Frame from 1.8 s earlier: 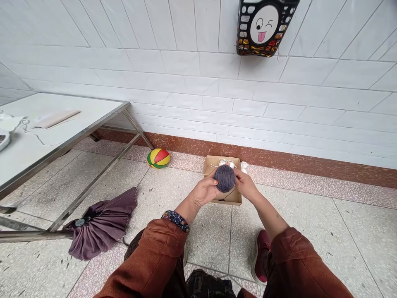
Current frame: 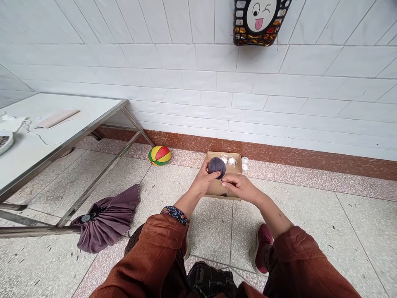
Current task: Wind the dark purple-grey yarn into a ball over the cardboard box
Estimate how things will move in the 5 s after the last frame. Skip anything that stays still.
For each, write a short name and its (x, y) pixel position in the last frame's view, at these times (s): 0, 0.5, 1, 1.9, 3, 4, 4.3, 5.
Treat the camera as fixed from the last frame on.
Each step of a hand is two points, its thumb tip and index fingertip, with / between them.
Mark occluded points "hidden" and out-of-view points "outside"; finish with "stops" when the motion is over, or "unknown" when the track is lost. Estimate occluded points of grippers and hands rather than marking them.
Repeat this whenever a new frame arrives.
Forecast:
dark purple-grey yarn ball: (216, 168) (227, 181) (225, 177) (217, 168) (219, 166) (215, 166) (217, 172) (222, 174)
left hand: (222, 173)/(216, 160) (225, 186)/(229, 165) (220, 182)/(228, 164) (221, 174)/(215, 160) (220, 170)/(220, 160) (217, 170)/(215, 159) (223, 179)/(218, 165) (219, 182)/(225, 164)
right hand: (223, 182)/(223, 187) (234, 166)/(234, 170) (233, 167)/(232, 172) (224, 181)/(225, 186) (227, 177)/(227, 181) (227, 176)/(225, 179) (225, 181)/(223, 185) (230, 170)/(228, 176)

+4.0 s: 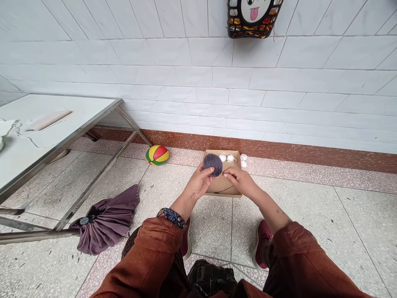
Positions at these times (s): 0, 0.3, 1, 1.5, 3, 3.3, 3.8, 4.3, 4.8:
dark purple-grey yarn ball: (213, 165) (214, 171) (219, 174) (219, 168) (213, 165) (220, 176) (220, 172) (218, 172) (225, 181)
left hand: (214, 169)/(212, 157) (221, 178)/(215, 164) (216, 182)/(222, 162) (221, 171)/(218, 160) (217, 168)/(212, 158) (224, 184)/(221, 166) (221, 180)/(220, 161) (225, 179)/(220, 166) (223, 191)/(226, 163)
right hand: (225, 175)/(223, 178) (223, 180)/(221, 184) (228, 169)/(226, 174) (226, 176)/(228, 181) (224, 178)/(223, 182) (232, 165)/(230, 167) (227, 169)/(229, 175) (225, 180)/(225, 185) (229, 167)/(231, 172)

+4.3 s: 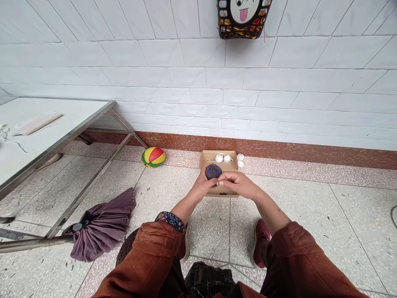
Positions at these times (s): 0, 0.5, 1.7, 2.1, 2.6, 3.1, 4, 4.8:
dark purple-grey yarn ball: (213, 173) (220, 182) (224, 184) (208, 169) (224, 189) (224, 195) (212, 172) (222, 183)
left hand: (220, 180)/(215, 166) (217, 192)/(221, 164) (221, 192)/(224, 166) (210, 170)/(208, 163) (225, 197)/(226, 168) (225, 198)/(229, 178) (210, 174)/(212, 161) (219, 189)/(223, 166)
right hand: (219, 181)/(219, 185) (224, 168)/(226, 173) (226, 167)/(226, 172) (219, 178)/(220, 183) (228, 166)/(227, 170) (229, 165)/(228, 168) (215, 179)/(212, 167) (226, 166)/(227, 172)

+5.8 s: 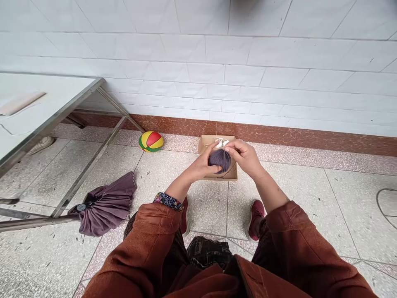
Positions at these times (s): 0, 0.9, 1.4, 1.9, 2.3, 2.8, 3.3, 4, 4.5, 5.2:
dark purple-grey yarn ball: (220, 161) (215, 156) (211, 151) (213, 151) (221, 166) (205, 148) (220, 170) (211, 152) (213, 153) (209, 147)
left hand: (221, 167)/(220, 142) (219, 166)/(218, 142) (207, 154)/(212, 136) (220, 159)/(214, 139) (219, 166)/(227, 148) (207, 149)/(204, 137) (216, 171)/(225, 148) (204, 153)/(215, 139) (219, 163)/(214, 143) (209, 149)/(208, 136)
right hand: (224, 149)/(224, 152) (221, 155)/(222, 160) (223, 150)/(226, 155) (221, 154)/(225, 160) (223, 150)/(227, 154) (216, 161)/(214, 165) (222, 150)/(224, 155) (223, 152)/(226, 157) (221, 156)/(222, 160) (221, 156)/(222, 161)

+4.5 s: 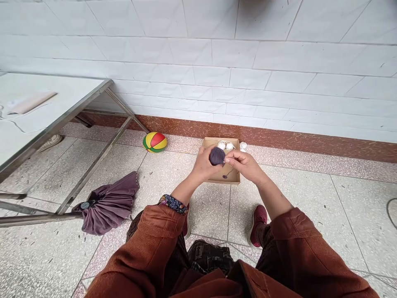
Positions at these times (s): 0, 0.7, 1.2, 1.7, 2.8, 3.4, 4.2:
dark purple-grey yarn ball: (217, 156) (213, 150) (219, 163) (221, 166) (221, 161) (213, 153) (218, 169)
left hand: (223, 166)/(219, 146) (214, 152)/(212, 139) (225, 169)/(224, 151) (214, 160)/(228, 149) (221, 166)/(224, 152) (213, 154)/(215, 146) (221, 172)/(223, 158)

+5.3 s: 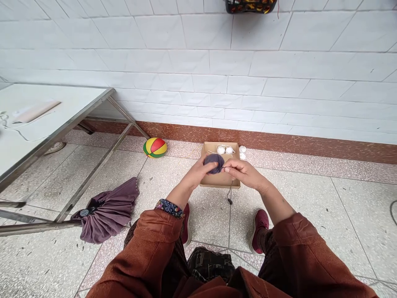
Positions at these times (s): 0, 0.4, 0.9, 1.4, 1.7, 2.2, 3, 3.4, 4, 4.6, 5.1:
dark purple-grey yarn ball: (214, 163) (223, 173) (210, 157) (223, 173) (216, 164) (216, 165) (209, 154) (222, 167) (213, 153) (221, 169) (218, 161)
left hand: (218, 164)/(218, 157) (216, 168)/(226, 157) (210, 156)/(211, 151) (223, 178)/(227, 156) (214, 168)/(219, 151) (220, 172)/(220, 151) (213, 160)/(208, 141) (219, 172)/(225, 148) (216, 157)/(214, 143) (216, 165)/(229, 151) (210, 156)/(224, 148)
right hand: (225, 169)/(223, 174) (228, 159)/(227, 165) (220, 172)/(221, 178) (230, 156)/(230, 160) (226, 162)/(226, 167) (224, 164)/(224, 170) (217, 168)/(218, 174) (228, 153)/(228, 159) (222, 163)/(220, 169) (227, 156)/(229, 162) (227, 155)/(229, 161)

